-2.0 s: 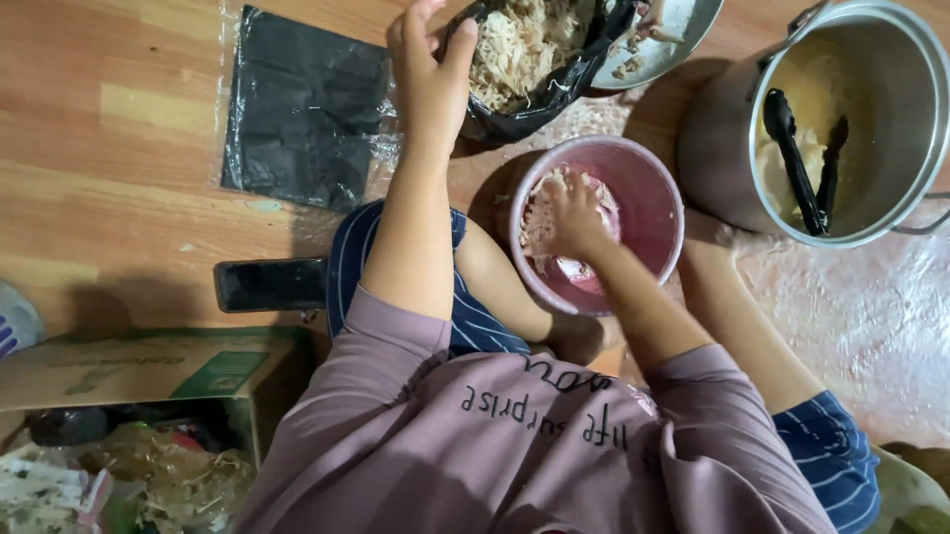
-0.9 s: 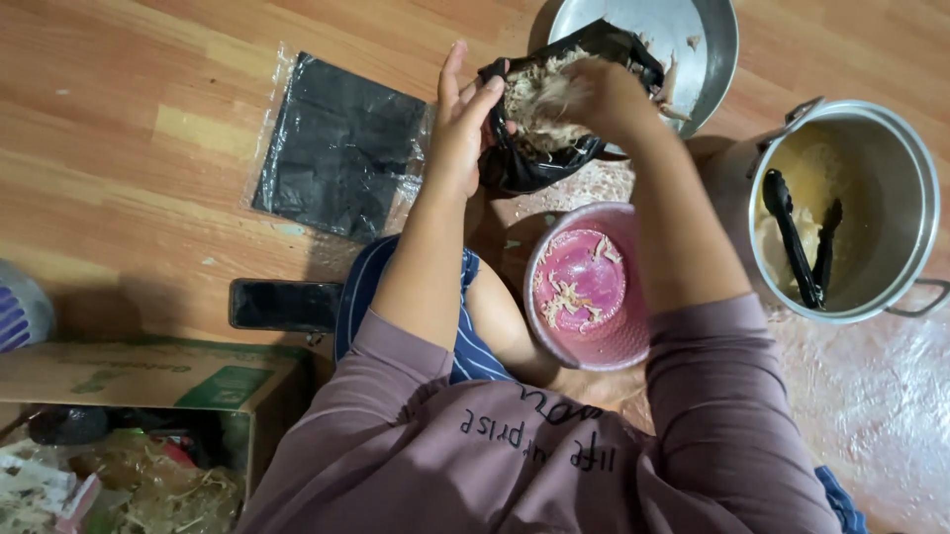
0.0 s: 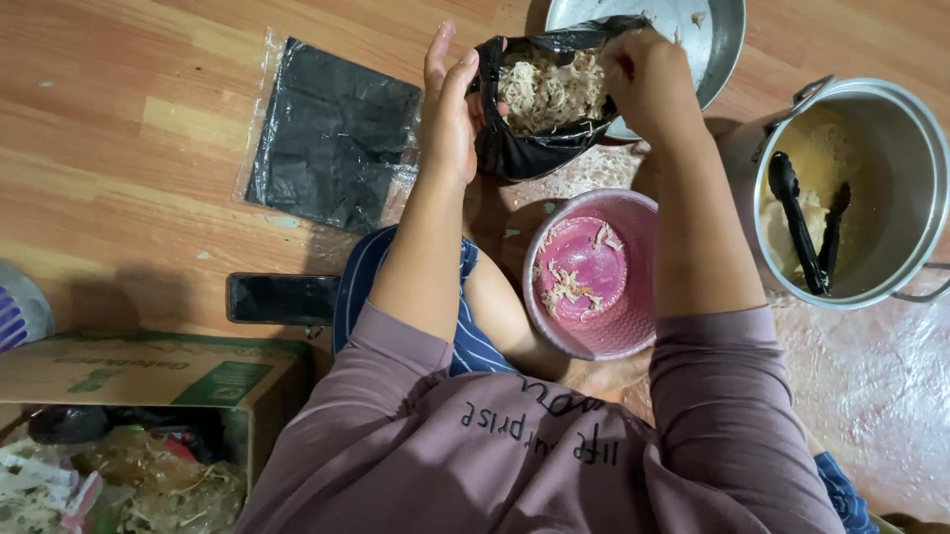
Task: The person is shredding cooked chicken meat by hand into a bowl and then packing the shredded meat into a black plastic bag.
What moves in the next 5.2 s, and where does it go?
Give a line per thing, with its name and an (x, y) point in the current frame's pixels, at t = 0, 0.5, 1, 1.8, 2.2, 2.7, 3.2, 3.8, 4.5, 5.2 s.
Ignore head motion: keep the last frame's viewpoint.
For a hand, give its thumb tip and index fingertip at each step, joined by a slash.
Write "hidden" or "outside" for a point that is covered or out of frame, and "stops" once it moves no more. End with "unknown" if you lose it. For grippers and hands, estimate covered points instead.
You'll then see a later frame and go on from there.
black plastic bag of shredded chicken: (552, 98) (566, 101) (569, 121) (571, 141) (566, 144) (564, 146) (566, 151) (565, 155) (561, 124) (553, 86)
handful of shredded chicken: (567, 288) (567, 288) (567, 288) (570, 301) (562, 298) (570, 310) (572, 300) (570, 307) (606, 152) (584, 82)
left hand: (466, 63)/(450, 22) (471, 67)/(455, 28) (479, 78)/(472, 46) (483, 82)/(487, 54) (482, 86)/(490, 66) (484, 88)/(501, 78) (483, 88)/(513, 105) (482, 93)/(509, 107) (477, 78)/(471, 44) (582, 117)/(584, 89)
right hand: (615, 74)/(602, 64) (599, 138)/(596, 126) (650, 157)/(645, 147) (569, 289)/(565, 289) (549, 285)/(551, 283) (570, 304)/(569, 301) (569, 303)/(581, 286) (573, 327)/(557, 315) (613, 176)/(609, 141) (594, 100)/(607, 73)

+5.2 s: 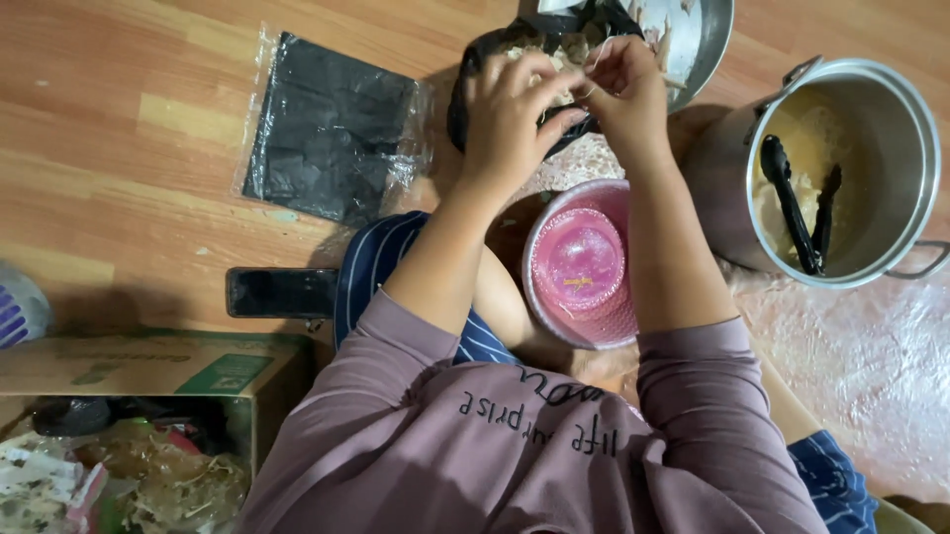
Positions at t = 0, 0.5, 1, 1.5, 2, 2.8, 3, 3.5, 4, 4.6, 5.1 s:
black plastic bag of shredded chicken: (542, 74) (552, 77) (553, 81) (551, 78) (546, 76) (546, 81) (542, 77) (513, 93) (510, 91) (522, 127) (533, 116)
left hand: (570, 104)/(571, 76) (547, 81)/(543, 66) (557, 89)/(554, 83) (567, 102)/(565, 100) (521, 96)/(542, 85) (502, 94)/(524, 83) (503, 98)/(527, 89) (341, 50)/(334, 32) (388, 64)/(365, 38) (481, 163)/(452, 127) (481, 156)/(454, 122)
right hand: (582, 88)/(594, 61) (562, 113)/(561, 84) (579, 124)/(566, 98) (574, 130)/(581, 100) (561, 88)/(558, 74) (552, 107)/(545, 98) (538, 87)/(537, 71) (547, 68)/(550, 57) (568, 70)/(574, 41) (555, 73)/(566, 70) (585, 75)/(562, 72)

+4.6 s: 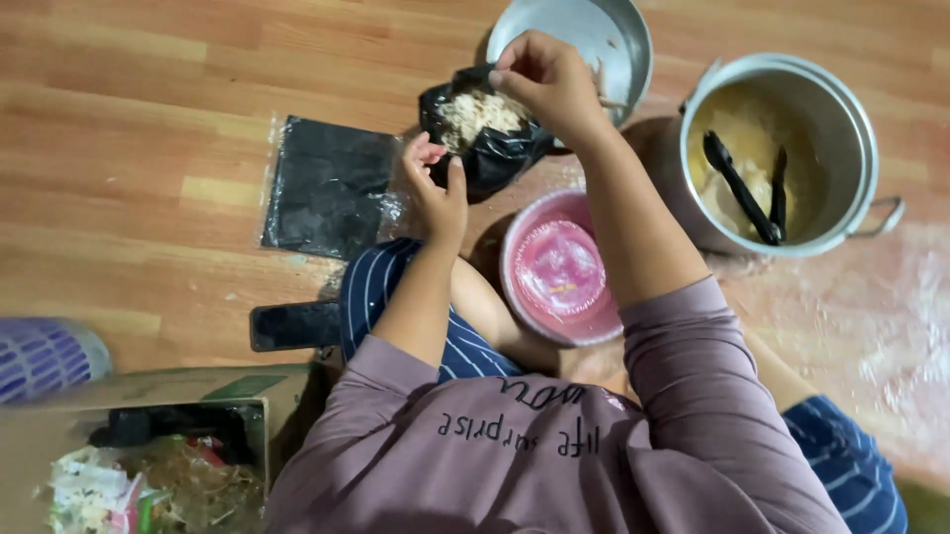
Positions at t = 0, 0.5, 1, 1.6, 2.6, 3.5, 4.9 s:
black plastic bag of shredded chicken: (482, 131) (495, 125) (499, 130) (502, 130) (503, 129) (501, 125) (521, 134)
left hand: (453, 163)/(426, 134) (453, 157)/(426, 130) (448, 152)/(419, 126) (447, 150)/(421, 125) (447, 143)/(420, 123) (445, 142)/(419, 117) (457, 147)/(434, 122)
right hand: (495, 80)/(501, 76) (530, 88)/(513, 89) (498, 120)/(495, 114) (534, 120)/(515, 107) (533, 127)/(534, 124) (531, 117)/(510, 100) (562, 115)/(540, 77)

